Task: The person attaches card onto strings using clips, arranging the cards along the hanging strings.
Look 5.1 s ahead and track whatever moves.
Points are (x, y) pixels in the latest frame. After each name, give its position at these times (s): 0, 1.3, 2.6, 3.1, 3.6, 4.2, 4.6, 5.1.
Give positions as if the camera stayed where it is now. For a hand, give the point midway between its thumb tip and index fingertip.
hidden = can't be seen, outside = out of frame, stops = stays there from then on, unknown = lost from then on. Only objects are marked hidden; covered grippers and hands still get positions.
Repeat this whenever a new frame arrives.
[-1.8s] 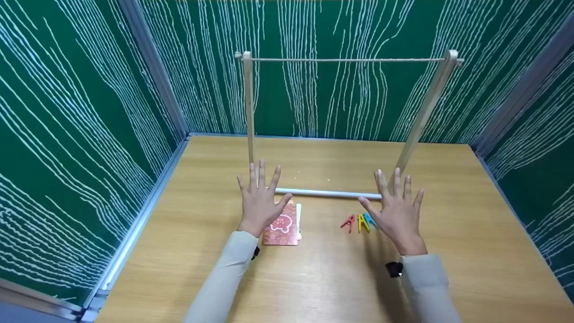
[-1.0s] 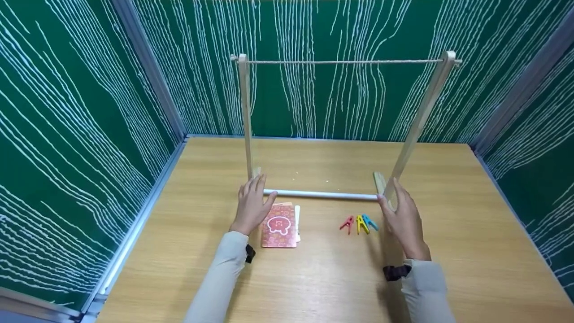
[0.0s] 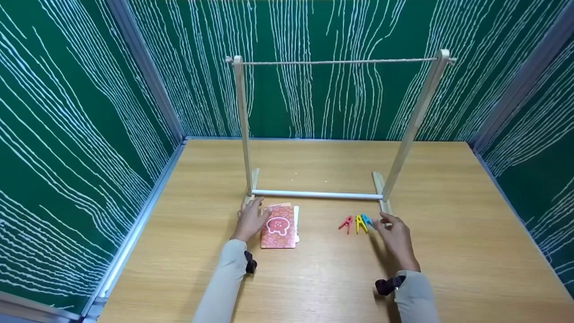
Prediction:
left hand: (279, 202) (281, 212) stops
right hand: (389, 214) (382, 225) (379, 228) stops

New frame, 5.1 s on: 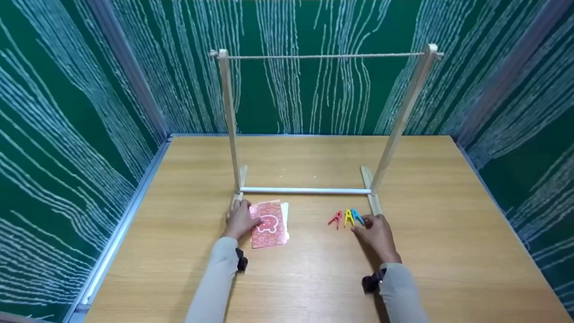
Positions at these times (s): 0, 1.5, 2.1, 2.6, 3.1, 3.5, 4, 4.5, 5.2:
red bear card: (267, 224) (268, 226) (267, 226) (268, 226) (268, 226) (268, 226) (268, 225) (270, 225) (282, 216)
blue clothespin: (357, 217) (358, 219) (358, 218) (358, 219) (358, 219) (360, 219) (361, 221) (360, 218) (368, 211)
left hand: (269, 211) (270, 213) (269, 213) (270, 213) (270, 213) (270, 213) (270, 212) (270, 203) (282, 196)
right hand: (368, 222) (369, 224) (369, 224) (370, 224) (370, 223) (372, 225) (373, 224) (378, 217) (382, 204)

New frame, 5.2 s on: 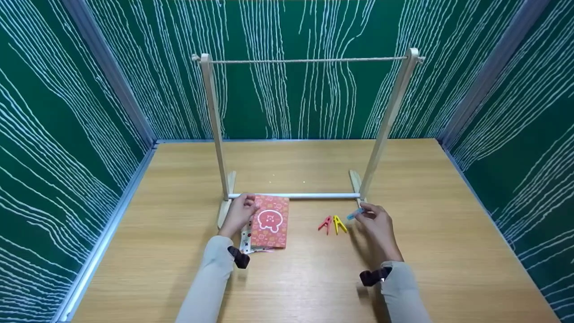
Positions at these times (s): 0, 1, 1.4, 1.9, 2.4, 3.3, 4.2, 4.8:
red bear card: (270, 222) (296, 187) (308, 173) (322, 151) (336, 132) (349, 105) (356, 95) (358, 95)
blue clothespin: (356, 214) (361, 182) (364, 165) (366, 138) (372, 111) (383, 70) (386, 54) (382, 56)
left hand: (269, 200) (293, 171) (303, 156) (316, 134) (328, 113) (341, 85) (347, 76) (350, 75)
right hand: (370, 207) (375, 172) (379, 155) (384, 130) (393, 100) (407, 59) (409, 40) (405, 39)

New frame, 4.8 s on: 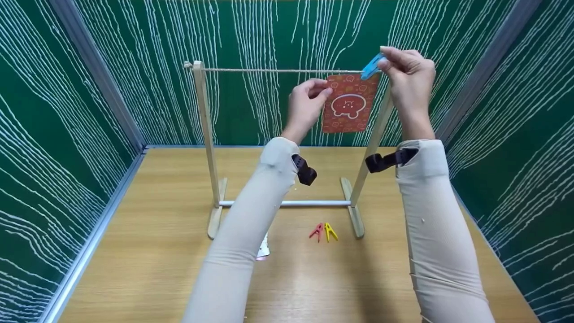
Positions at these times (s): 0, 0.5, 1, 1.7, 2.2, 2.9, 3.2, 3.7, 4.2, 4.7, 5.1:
left hand: (341, 85) (343, 85) (344, 85) (337, 84) (323, 95) (299, 132) (290, 148) (276, 174) (266, 192) (256, 202) (251, 210)
right hand: (394, 52) (390, 54) (388, 57) (391, 58) (400, 70) (388, 117) (379, 136) (369, 162) (361, 187) (355, 204) (352, 214)

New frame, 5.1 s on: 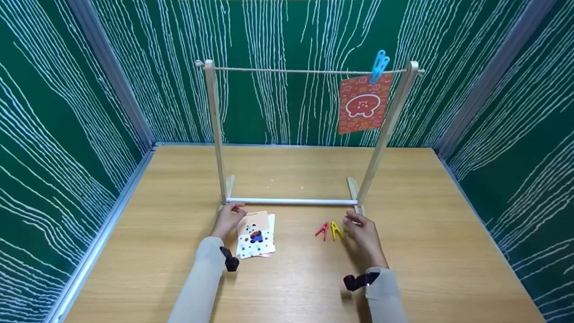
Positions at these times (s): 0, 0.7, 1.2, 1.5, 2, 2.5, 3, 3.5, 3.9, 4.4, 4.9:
left hand: (257, 207) (252, 216) (253, 220) stops
right hand: (358, 214) (354, 224) (349, 230) stops

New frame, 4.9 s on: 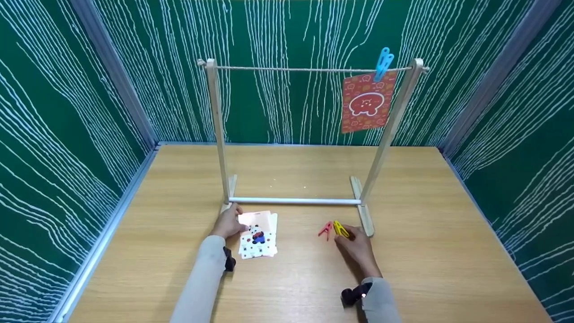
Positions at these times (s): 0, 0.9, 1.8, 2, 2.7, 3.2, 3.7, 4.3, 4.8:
peach and white panda card: (257, 234) (257, 225) (280, 180) (285, 168) (295, 146) (303, 129) (308, 110) (311, 103) (314, 102)
yellow clothespin: (341, 230) (345, 219) (343, 180) (342, 169) (343, 137) (343, 112) (348, 87) (351, 66) (343, 59)
left hand: (257, 220) (257, 206) (277, 165) (282, 154) (292, 130) (298, 113) (304, 93) (307, 85) (309, 84)
right hand: (350, 230) (359, 212) (358, 172) (356, 162) (359, 130) (362, 105) (369, 79) (373, 58) (365, 50)

